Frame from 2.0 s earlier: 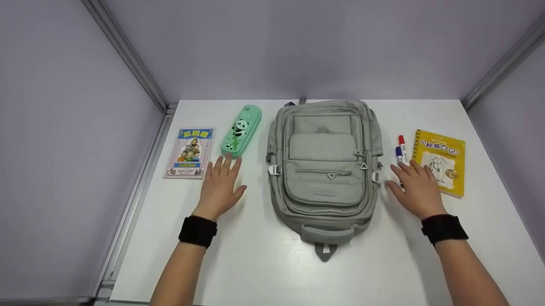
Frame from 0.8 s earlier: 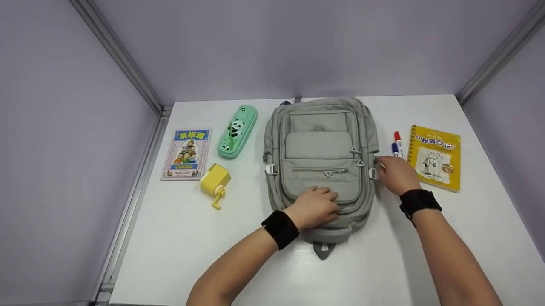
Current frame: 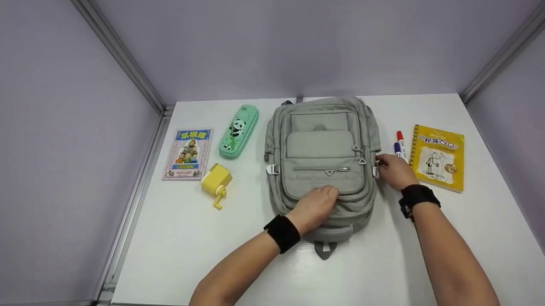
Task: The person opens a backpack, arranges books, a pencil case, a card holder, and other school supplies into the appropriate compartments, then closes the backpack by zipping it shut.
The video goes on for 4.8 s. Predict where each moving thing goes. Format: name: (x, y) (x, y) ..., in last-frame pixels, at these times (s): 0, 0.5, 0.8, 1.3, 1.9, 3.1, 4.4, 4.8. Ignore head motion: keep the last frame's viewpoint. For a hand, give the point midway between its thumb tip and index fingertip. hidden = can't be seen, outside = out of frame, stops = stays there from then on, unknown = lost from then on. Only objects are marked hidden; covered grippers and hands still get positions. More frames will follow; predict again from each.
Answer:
left hand: (332, 196) (332, 187) stops
right hand: (376, 161) (378, 161) (376, 162) (381, 159) (383, 160) (380, 174) (385, 192) (382, 189)

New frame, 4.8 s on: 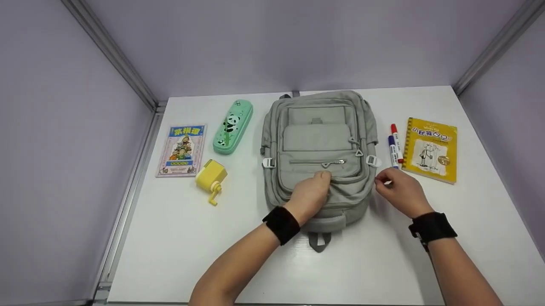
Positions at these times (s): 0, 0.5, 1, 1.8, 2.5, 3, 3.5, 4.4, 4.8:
left hand: (324, 182) (341, 190) (354, 186) (353, 186) (360, 191) (366, 201) (359, 201) (345, 210) (342, 209)
right hand: (376, 181) (371, 180) (372, 182) (373, 198) (368, 202) (370, 197) (361, 196) (359, 194) (355, 197)

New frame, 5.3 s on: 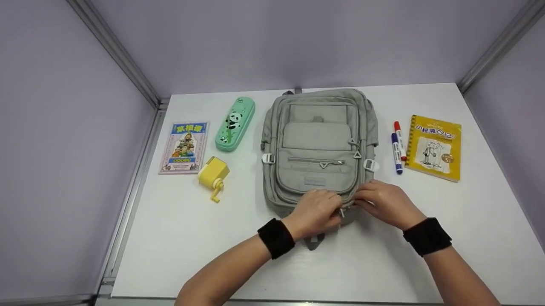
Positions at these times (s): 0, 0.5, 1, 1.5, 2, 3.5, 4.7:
left hand: (337, 210) (322, 212) (314, 212) (315, 212) (307, 213) (277, 207) (281, 208)
right hand: (351, 199) (354, 199) (355, 199) (333, 208) (332, 208) (321, 212) (326, 212)

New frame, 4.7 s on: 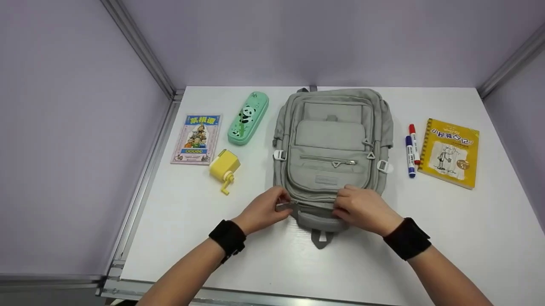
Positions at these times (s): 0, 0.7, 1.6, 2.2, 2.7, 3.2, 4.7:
left hand: (290, 204) (291, 204) (278, 195) (272, 185) (271, 180) (270, 174) (271, 159)
right hand: (335, 210) (312, 207) (307, 205) (309, 201) (311, 199) (312, 197) (325, 190)

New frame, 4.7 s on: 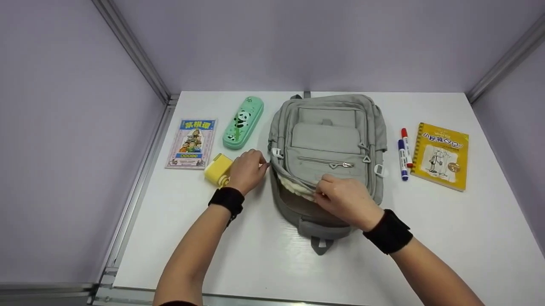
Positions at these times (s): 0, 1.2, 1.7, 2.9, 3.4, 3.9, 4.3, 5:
left hand: (266, 163) (275, 159) (275, 159) (334, 190) (322, 188) (309, 177) (311, 177) (305, 159)
right hand: (320, 193) (347, 200) (346, 201) (329, 191) (342, 188) (364, 180) (361, 166) (400, 157)

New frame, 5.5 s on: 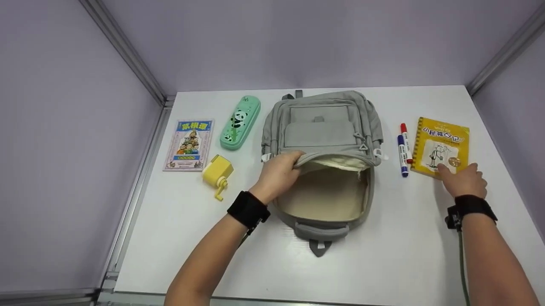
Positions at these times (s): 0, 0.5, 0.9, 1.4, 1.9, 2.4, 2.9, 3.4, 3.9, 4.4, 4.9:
yellow paperback book: (441, 150) (440, 149) (443, 152) (451, 154) (452, 156) (454, 152) (438, 138) (375, 206) (344, 211) (338, 190) (328, 176)
left hand: (303, 160) (305, 163) (304, 163) (305, 163) (305, 163) (304, 161) (303, 156) (304, 151) (305, 149) stops
right hand: (457, 165) (450, 167) (449, 169) (461, 168) (464, 169) (471, 159) (457, 145) (401, 184) (365, 191) (359, 178) (347, 164)

